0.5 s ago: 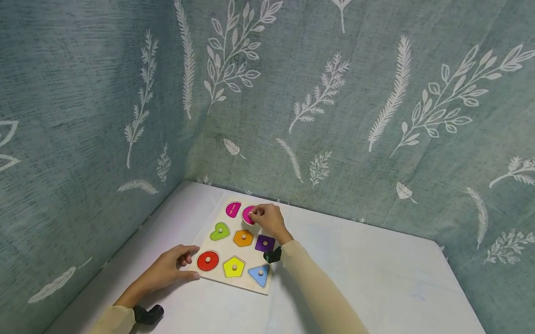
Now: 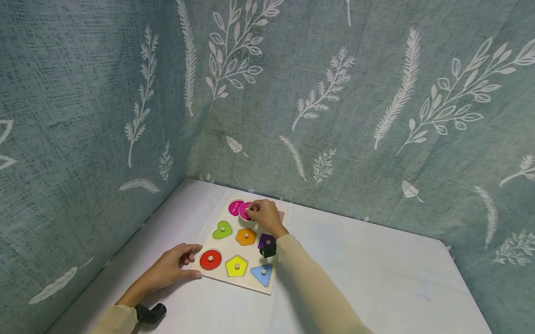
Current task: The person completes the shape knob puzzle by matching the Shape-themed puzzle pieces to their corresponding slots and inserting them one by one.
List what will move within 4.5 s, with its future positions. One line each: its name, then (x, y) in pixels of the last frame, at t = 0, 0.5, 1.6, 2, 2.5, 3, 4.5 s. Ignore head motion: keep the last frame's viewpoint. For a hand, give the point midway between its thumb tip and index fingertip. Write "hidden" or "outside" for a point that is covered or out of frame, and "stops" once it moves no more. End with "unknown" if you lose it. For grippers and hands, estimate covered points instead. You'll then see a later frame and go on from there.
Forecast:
magenta semicircle knob puzzle piece: (247, 212) (245, 212) (236, 208) stops
right hand: (241, 211) (239, 211) (231, 207) stops

